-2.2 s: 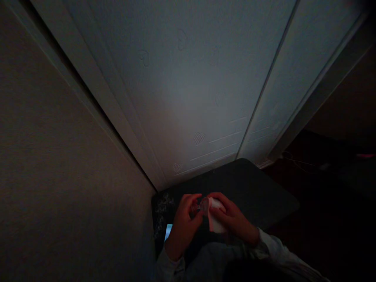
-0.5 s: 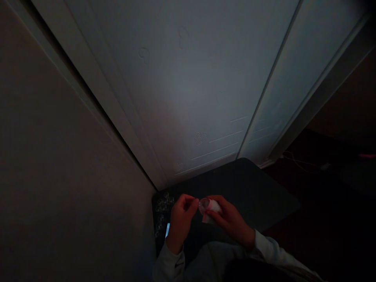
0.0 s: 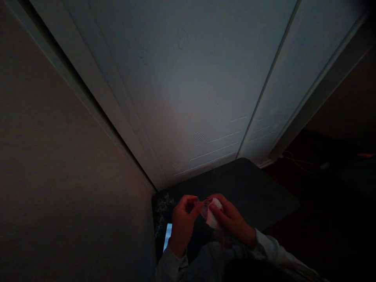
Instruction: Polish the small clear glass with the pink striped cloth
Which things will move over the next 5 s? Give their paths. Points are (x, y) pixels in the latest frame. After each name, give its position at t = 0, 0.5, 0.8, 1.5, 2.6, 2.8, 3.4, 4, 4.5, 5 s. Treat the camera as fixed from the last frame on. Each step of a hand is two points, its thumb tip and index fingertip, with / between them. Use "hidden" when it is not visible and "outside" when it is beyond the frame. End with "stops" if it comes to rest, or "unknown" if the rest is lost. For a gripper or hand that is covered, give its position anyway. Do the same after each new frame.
small clear stemmed glass: (203, 206) (206, 206) (214, 215) (207, 202) hidden hidden (204, 201) (206, 205) (208, 208) (202, 206)
pink striped cloth: (214, 216) (222, 226) (227, 229) (219, 224) (215, 220) (214, 220) (212, 219) (216, 212) (214, 204) (208, 201)
left hand: (201, 202)/(198, 200) (204, 208)/(205, 199) (206, 210)/(210, 201) (214, 222)/(205, 191) (209, 223)/(207, 195) (212, 225)/(208, 195) (208, 221)/(199, 193) (211, 220)/(201, 192) (207, 211)/(208, 204) (197, 205)/(201, 204)
right hand: (210, 205)/(207, 204) (210, 203)/(211, 211) (209, 207)/(209, 216) (207, 196)/(206, 207) (207, 199)/(200, 205) (206, 198)/(201, 208) (209, 202)/(203, 209) (217, 185)/(210, 195) (212, 192)/(207, 193) (211, 198)/(204, 192)

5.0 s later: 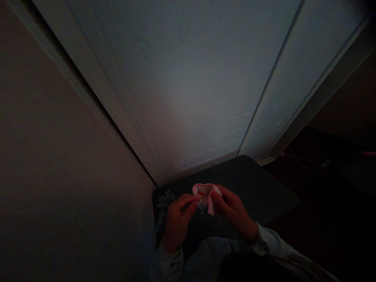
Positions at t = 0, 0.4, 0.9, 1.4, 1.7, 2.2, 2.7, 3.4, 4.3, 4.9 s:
small clear stemmed glass: (201, 202) (199, 202) (198, 200) (199, 200) (200, 200) (200, 199) (200, 203) (194, 198) (191, 191) (197, 199)
pink striped cloth: (208, 197) (215, 217) (212, 220) (212, 210) (210, 216) (205, 221) (205, 238) (204, 198) (214, 194) (209, 195)
left hand: (197, 201)/(201, 199) (191, 195)/(194, 193) (195, 198)/(191, 186) (201, 203)/(196, 191) (203, 205)/(199, 194) (202, 204)/(198, 193) (203, 212)/(200, 196) (198, 200)/(196, 193) (192, 194)/(191, 187) (203, 200)/(201, 194)
right hand: (211, 193)/(204, 188) (209, 214)/(209, 203) (208, 211)/(205, 209) (207, 200)/(204, 207) (201, 210)/(205, 213) (199, 209)/(198, 213) (206, 208)/(205, 216) (217, 188)/(199, 190) (226, 182)/(210, 178) (218, 191)/(207, 184)

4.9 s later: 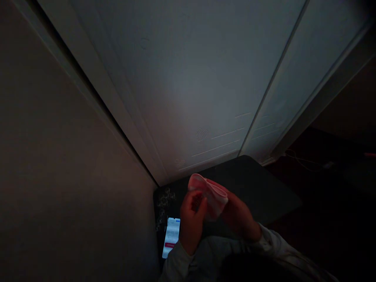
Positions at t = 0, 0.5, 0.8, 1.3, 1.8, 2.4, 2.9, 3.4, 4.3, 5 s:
small clear stemmed glass: (198, 199) (205, 196) (208, 198) (209, 197) (208, 198) (212, 200) (213, 200) (212, 204) (206, 197) (202, 202)
pink striped cloth: (211, 195) (219, 202) (219, 206) (219, 203) (222, 209) (218, 199) (222, 205) (220, 216) (218, 208) (217, 214)
left hand: (204, 200)/(202, 194) (209, 203)/(205, 192) (209, 202)/(207, 194) (211, 205)/(209, 195) (206, 198)/(204, 193) (215, 209)/(211, 203) (213, 206)/(211, 198) (212, 209)/(212, 198) (204, 201)/(203, 194) (200, 202)/(199, 195)
right hand: (220, 191)/(208, 184) (216, 188)/(211, 189) (218, 186)/(215, 197) (214, 189)/(212, 194) (220, 186)/(217, 194) (216, 187)/(211, 189) (221, 182)/(217, 192) (213, 189)/(213, 199) (222, 182)/(211, 189) (214, 201)/(214, 200)

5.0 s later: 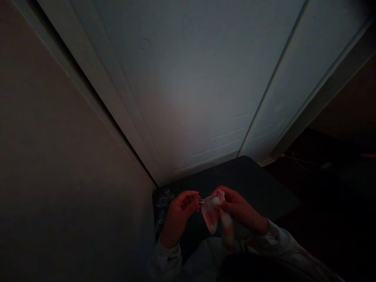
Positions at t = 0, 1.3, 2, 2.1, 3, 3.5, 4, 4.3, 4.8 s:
small clear stemmed glass: (201, 202) (206, 206) (197, 197) (197, 196) (208, 198) (212, 182) (215, 193) (216, 193) (219, 201)
pink striped cloth: (217, 215) (217, 218) (214, 212) (215, 212) (208, 192) (214, 205) (220, 211) (221, 206) (224, 212)
left hand: (200, 202)/(199, 195) (204, 205)/(203, 197) (192, 195)/(194, 191) (191, 194)/(192, 190) (209, 204)/(209, 192) (201, 197)/(201, 192) (216, 205)/(221, 205) (219, 208)/(220, 204) (223, 212)/(223, 208)
right hand: (214, 202)/(214, 201) (212, 207)/(210, 206) (216, 194)/(206, 189) (217, 192)/(207, 187) (218, 183)/(207, 178) (216, 186)/(210, 189) (218, 195)/(212, 193) (218, 199)/(214, 194) (223, 207)/(217, 201)

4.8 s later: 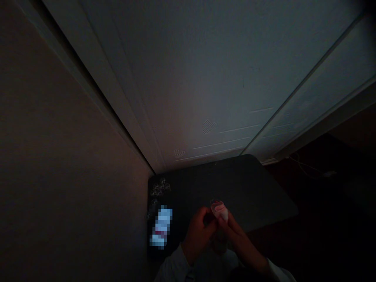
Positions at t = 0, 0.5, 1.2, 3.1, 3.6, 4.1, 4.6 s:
small clear stemmed glass: (216, 205) (232, 199) (262, 197) (240, 162) stops
pink striped cloth: (220, 219) (237, 212) (260, 211) (204, 210) (204, 210) (204, 210) (212, 199)
left hand: (219, 220)/(219, 215) (237, 211)/(237, 203) (253, 207)/(250, 209) (195, 223)/(197, 222) (196, 218)/(193, 216) (186, 203)/(183, 202) (174, 192)/(169, 190)
right hand: (220, 217)/(214, 205) (240, 210)/(227, 197) (260, 204)/(251, 195) (242, 167)/(239, 166) (239, 209)/(232, 203) (220, 217)/(211, 211) (230, 209)/(218, 200)

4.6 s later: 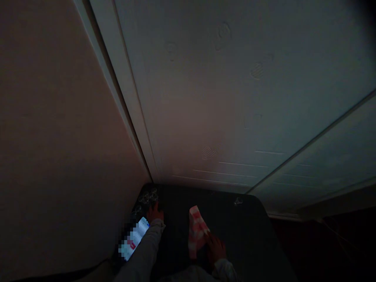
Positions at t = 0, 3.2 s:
pink striped cloth: (197, 230) (245, 257)
small clear stemmed glass: (153, 205) (231, 259)
left hand: (161, 206)/(158, 202) (229, 274)/(223, 261)
right hand: (213, 252)/(203, 235) (248, 235)/(236, 246)

